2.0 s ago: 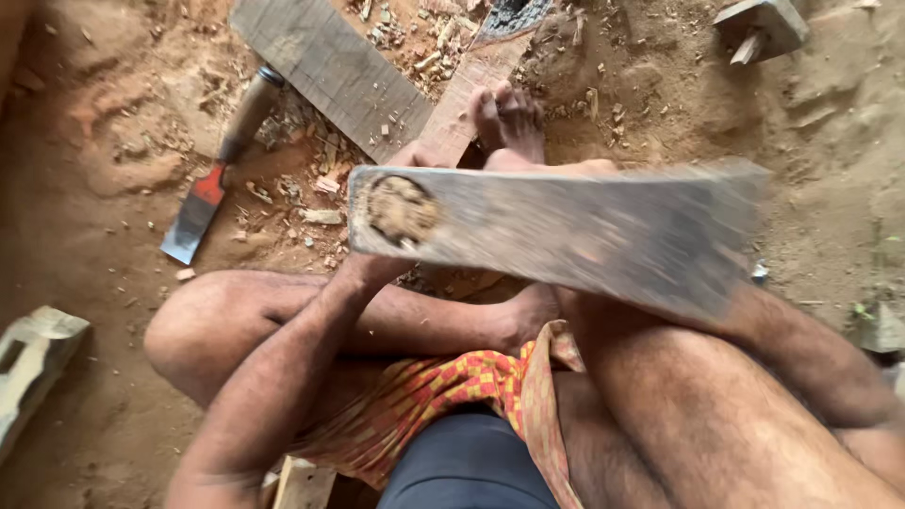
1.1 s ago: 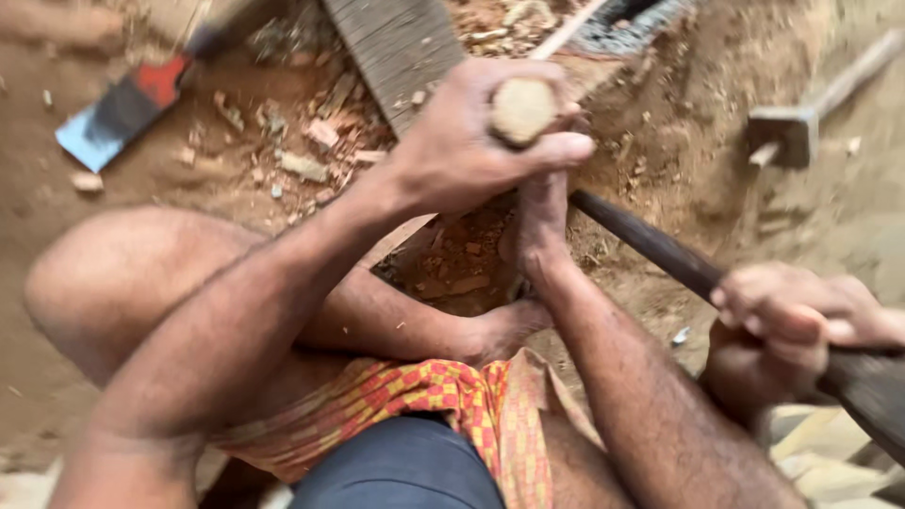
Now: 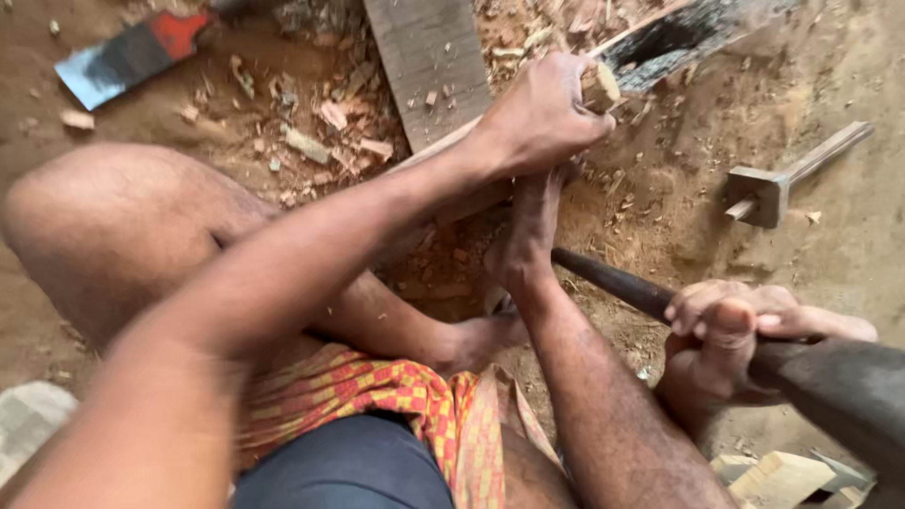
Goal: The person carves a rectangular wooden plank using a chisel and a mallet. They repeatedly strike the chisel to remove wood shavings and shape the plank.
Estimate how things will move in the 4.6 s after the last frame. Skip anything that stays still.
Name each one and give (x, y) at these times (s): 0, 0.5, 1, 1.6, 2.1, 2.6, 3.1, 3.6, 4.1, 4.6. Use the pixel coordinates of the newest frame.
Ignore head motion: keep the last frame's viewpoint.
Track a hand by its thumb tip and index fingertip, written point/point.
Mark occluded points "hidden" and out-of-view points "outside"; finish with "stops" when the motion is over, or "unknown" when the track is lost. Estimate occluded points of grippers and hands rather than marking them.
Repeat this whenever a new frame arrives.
narrow chisel with light wooden handle: (597, 88) (509, 111) (530, 155) (544, 137) (556, 121) (426, 211) (396, 235) (432, 117) (525, 71) (493, 155)
axe-like mallet with dark handle: (771, 353) (777, 364) (787, 360) (606, 348) (723, 305) (732, 306) (749, 332) (779, 339) (737, 356) (761, 363)
left hand: (611, 103)/(606, 101) (572, 158)/(545, 149) (568, 193)/(548, 174) (462, 205)/(476, 181) (584, 165)/(557, 160) (456, 226)/(446, 231) (397, 254)/(399, 201) (426, 169)/(460, 97) (551, 126)/(551, 79) (544, 179)/(519, 184)
right hand: (538, 171)/(553, 135) (549, 157)/(526, 135) (536, 166)/(515, 155) (615, 247)/(640, 221) (631, 216)/(661, 221) (672, 250)/(699, 268) (517, 186)/(562, 165) (495, 176)/(550, 124) (547, 158)/(531, 148) (547, 152)/(546, 141)

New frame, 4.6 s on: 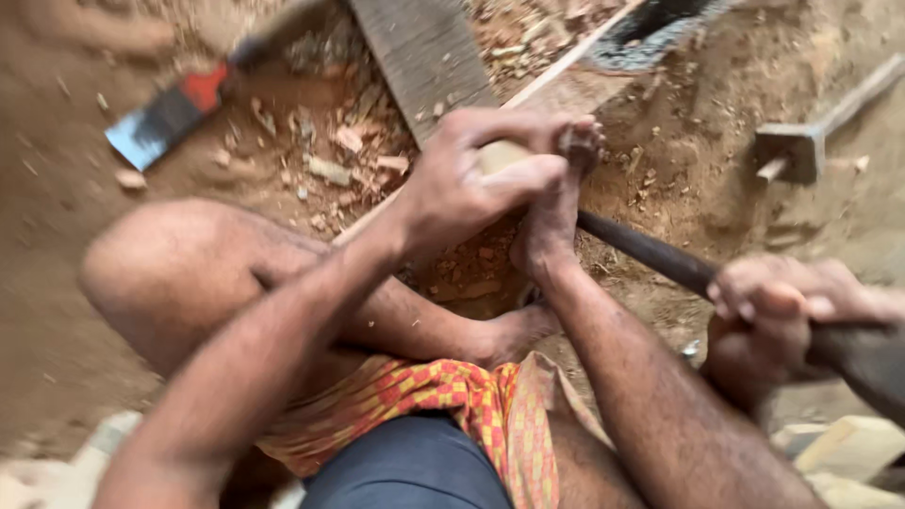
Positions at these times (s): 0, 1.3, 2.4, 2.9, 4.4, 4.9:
narrow chisel with light wooden handle: (501, 160) (412, 246) (526, 151) (548, 171) (506, 216) (460, 197)
axe-like mallet with dark handle: (806, 328) (749, 256) (778, 342) (795, 277) (780, 272) (739, 318)
left hand: (551, 175)/(529, 182) (405, 271)/(417, 238) (579, 187)/(546, 164) (584, 218)/(565, 179) (568, 199)/(538, 196) (493, 191)/(464, 228)
right hand: (557, 143)/(556, 131) (564, 148)/(531, 101) (559, 160)/(552, 144) (546, 161)/(543, 137) (618, 163)/(625, 132) (534, 140)/(528, 110)

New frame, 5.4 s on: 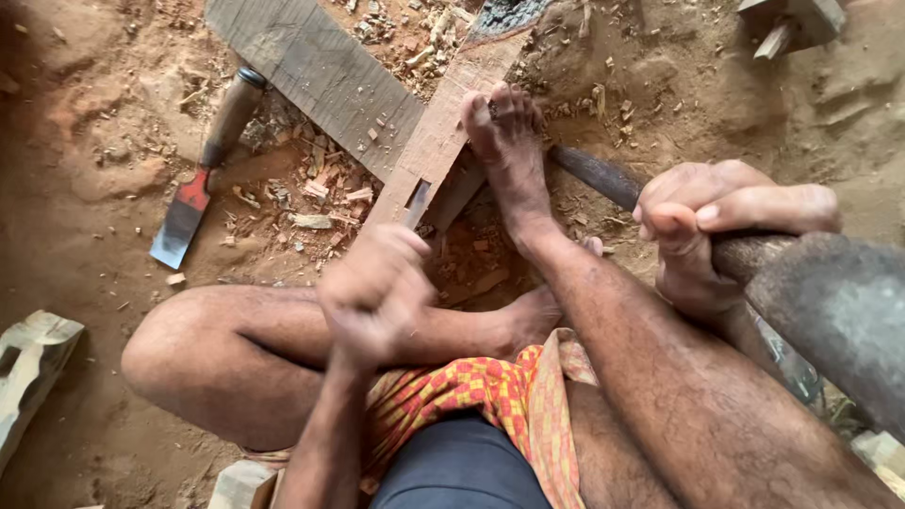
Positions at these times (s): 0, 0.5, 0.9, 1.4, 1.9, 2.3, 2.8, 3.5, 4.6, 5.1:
narrow chisel with light wooden handle: (406, 229) (387, 161) (422, 160) (416, 173) (409, 188) (405, 196) (397, 220) (379, 274) (435, 162) (408, 212)
axe-like mallet with dark handle: (778, 271) (794, 263) (792, 238) (772, 218) (555, 277) (742, 340) (660, 187) (748, 200) (821, 258) (786, 235)
left hand: (438, 284)/(413, 309) (457, 164)/(414, 162) (490, 166)/(438, 166) (490, 177)/(455, 169) (443, 242)/(427, 215) (447, 201)/(436, 194) (500, 110)/(506, 102) (415, 249)/(409, 256) (493, 176)/(450, 169) (460, 216)/(430, 216)
right hand: (668, 212)/(729, 201) (731, 222)/(768, 206) (785, 217)/(806, 190) (701, 173)/(728, 165) (541, 216)/(546, 193) (522, 217)/(515, 182) (529, 152)/(543, 128) (493, 108)/(496, 76) (499, 143)/(519, 91) (518, 126)/(506, 87)

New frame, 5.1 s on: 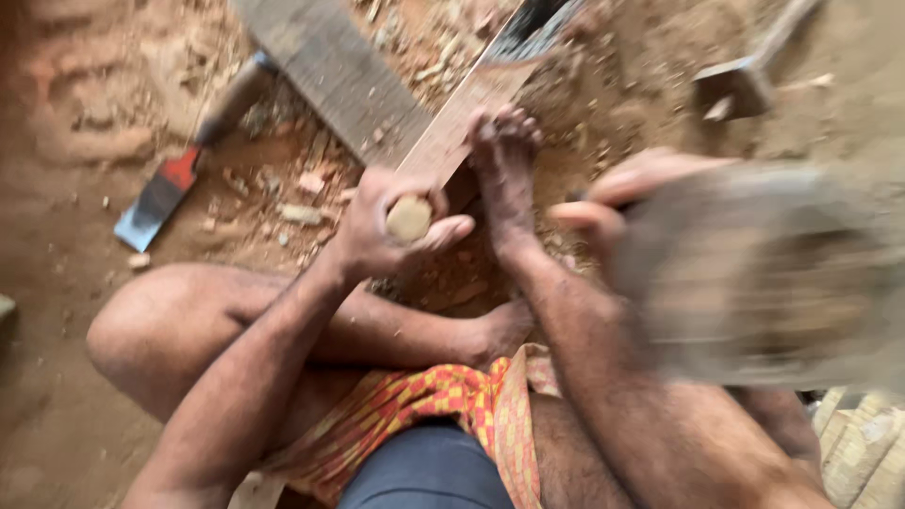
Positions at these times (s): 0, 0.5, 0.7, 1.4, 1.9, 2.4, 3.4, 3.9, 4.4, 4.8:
narrow chisel with light wooden handle: (409, 218) (444, 189) (435, 197) (404, 230) (380, 254) (388, 227) (402, 103) (406, 116) (384, 138) (428, 210)
axe-like mallet with dark handle: (735, 276) outside (566, 230) (673, 208) (653, 211) (692, 232) (721, 277) (705, 279) (700, 278) (700, 262)
left hand: (459, 227)/(429, 225) (481, 209)/(461, 203) (481, 209)/(472, 197) (494, 141)/(494, 131) (431, 242)/(411, 233) (399, 269)/(392, 266) (473, 158)/(425, 71) (467, 143)/(427, 97) (452, 158)/(415, 166) (463, 236)/(452, 220)
right hand: (508, 155)/(504, 117) (783, 163)/outside (582, 166)/(625, 131) (554, 163)/(584, 159) (557, 170)/(587, 171) (563, 187)/(593, 186) (631, 235)/(667, 222) (661, 261)/(661, 256) (633, 248)/(645, 255) (615, 202)/(646, 188)

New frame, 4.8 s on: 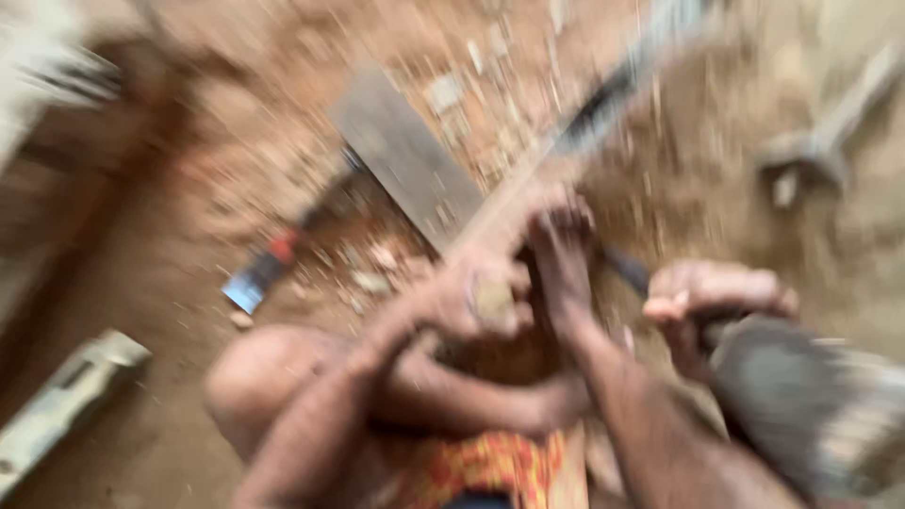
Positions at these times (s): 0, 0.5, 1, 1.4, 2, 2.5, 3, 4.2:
narrow chisel with light wooden handle: (492, 298) (502, 251) (483, 278) (466, 302) (438, 343) (459, 335) (444, 304) (545, 234)
axe-like mallet with dark handle: (778, 375) (704, 248) (621, 268) (773, 287) (802, 334) (863, 332) (871, 363) (778, 233)
left hand: (524, 325)/(515, 309) (527, 285)/(516, 272) (523, 306)/(531, 269) (599, 209)/(576, 218) (499, 338)/(466, 346) (492, 344)/(479, 344) (517, 350)/(480, 305) (558, 260)/(557, 236)
right hand: (679, 303)/(712, 292) (610, 246)/(597, 203) (621, 268)/(620, 238) (636, 244)/(659, 242) (649, 271)/(667, 283) (698, 278)/(730, 258) (539, 229)/(540, 196) (573, 261)/(575, 213)

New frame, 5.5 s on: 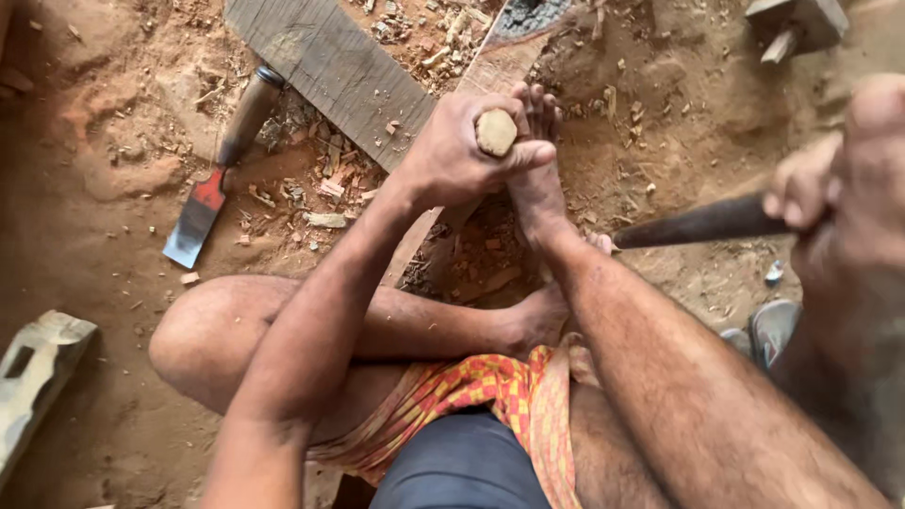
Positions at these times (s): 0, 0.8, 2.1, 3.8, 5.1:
narrow chisel with light wooden handle: (495, 133) (465, 106) (495, 138) (471, 130) (496, 145)
axe-like mallet with dark handle: (756, 215) (780, 205) (788, 186) (753, 241) (786, 198)
left hand: (528, 172)/(501, 162) (515, 85)/(507, 89) (547, 170)/(514, 153) (521, 120)/(514, 102) (544, 167)/(521, 134)
right hand: (653, 169)/(656, 173) (614, 178)/(649, 113) (526, 171)/(533, 109) (535, 112)/(496, 90) (518, 138)/(502, 132)

